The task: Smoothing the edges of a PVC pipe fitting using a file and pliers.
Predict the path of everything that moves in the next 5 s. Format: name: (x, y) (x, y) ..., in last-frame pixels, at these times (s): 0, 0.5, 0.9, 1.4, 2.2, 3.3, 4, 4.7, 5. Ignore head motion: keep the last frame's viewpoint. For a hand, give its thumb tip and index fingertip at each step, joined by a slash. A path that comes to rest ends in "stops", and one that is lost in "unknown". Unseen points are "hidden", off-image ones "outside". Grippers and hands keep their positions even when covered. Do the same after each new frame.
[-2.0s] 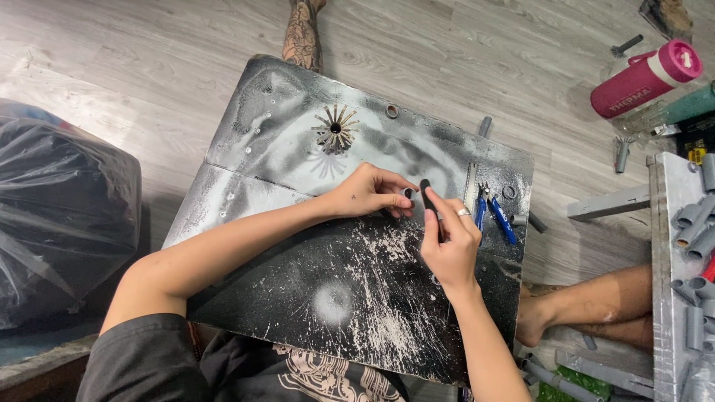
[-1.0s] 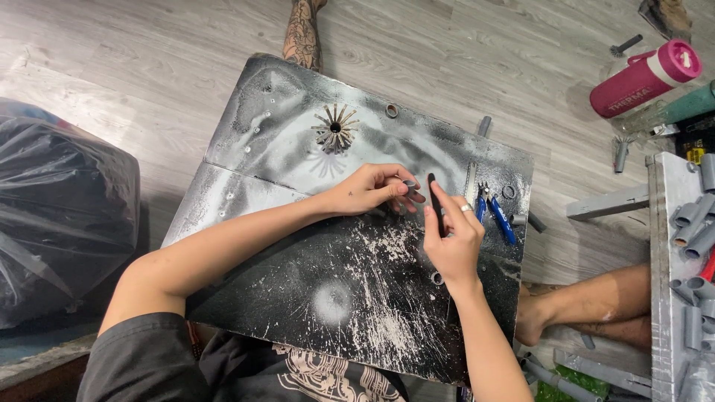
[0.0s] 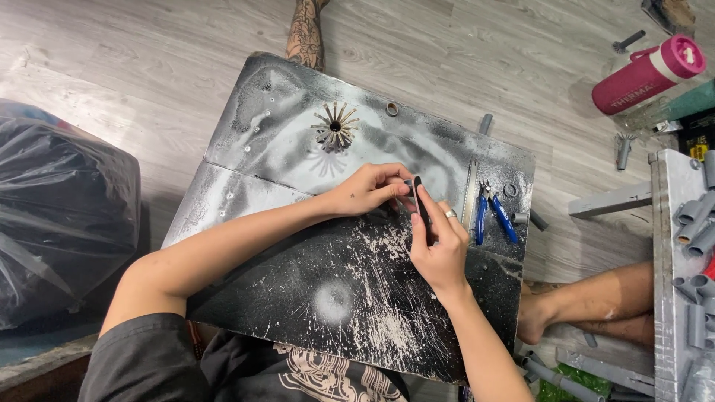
small gray PVC pipe fitting: (408, 185) (408, 183) (406, 181) (404, 176) (406, 171) (410, 172) (415, 205) stops
flat black file: (422, 209) (420, 209) (420, 208) (420, 208) (424, 210) (420, 212) (421, 225) stops
left hand: (409, 189)/(415, 191) (411, 191)/(415, 193) (410, 193)/(410, 195) (408, 187)/(415, 184) (408, 181)/(413, 163) (406, 180)/(411, 164) (413, 210)/(417, 198) stops
right hand: (420, 210)/(419, 185) (416, 213)/(416, 184) (415, 213)/(414, 183) (417, 215)/(416, 182) (419, 214)/(419, 186) (416, 220)/(419, 197) (427, 205)/(428, 206) stops

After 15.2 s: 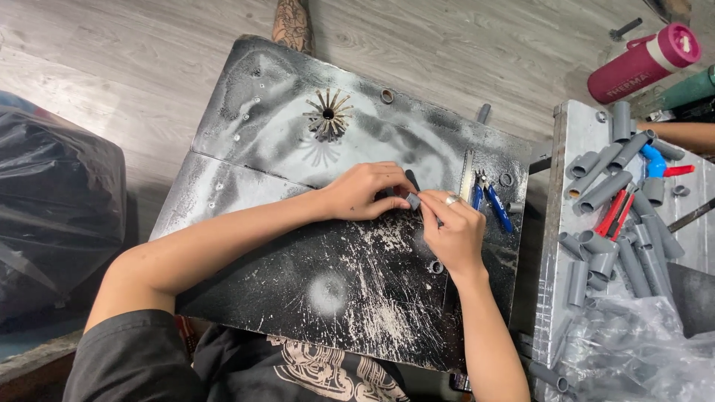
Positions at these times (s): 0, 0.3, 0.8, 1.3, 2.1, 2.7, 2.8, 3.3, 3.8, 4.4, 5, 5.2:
small gray PVC pipe fitting: (412, 201) (407, 181) (403, 179) (405, 174) (405, 177) (406, 178) (406, 178) (409, 180) stops
blue-handled cutting pliers: (487, 198) (487, 198) (483, 196) (468, 190) (426, 203) (425, 204) (426, 204) (432, 203) stops
left hand: (410, 204)/(407, 194) (405, 185)/(404, 175) (401, 186)/(398, 171) (403, 180)/(398, 168) (402, 179)/(397, 180) (402, 180)/(399, 182) (402, 180)/(399, 181) (406, 181)/(404, 174) stops
right hand: (424, 197)/(417, 196) (459, 185)/(451, 177) (472, 212)/(486, 212) (469, 213)/(474, 186) (421, 201)/(435, 186) (422, 200)/(430, 184) (422, 200)/(430, 184) (426, 198)/(434, 183) (430, 197)/(439, 179) stops

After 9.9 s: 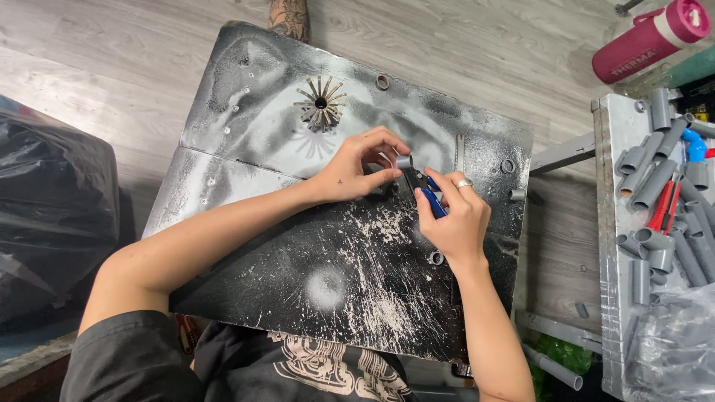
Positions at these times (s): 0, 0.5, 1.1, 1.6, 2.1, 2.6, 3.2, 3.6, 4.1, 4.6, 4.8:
blue-handled cutting pliers: (430, 194) (428, 194) (431, 194) (432, 191) (430, 193) (431, 194) (445, 188) (435, 190) (431, 192) stops
right hand: (419, 189)/(425, 173) (420, 189)/(422, 173) (422, 187)/(422, 174) (422, 185)/(425, 170) (420, 186)/(424, 171) (420, 187)/(422, 173) (434, 180)/(439, 168) (425, 184)/(432, 170) (421, 187)/(429, 166) (417, 189)/(420, 178) (417, 191)/(416, 183)

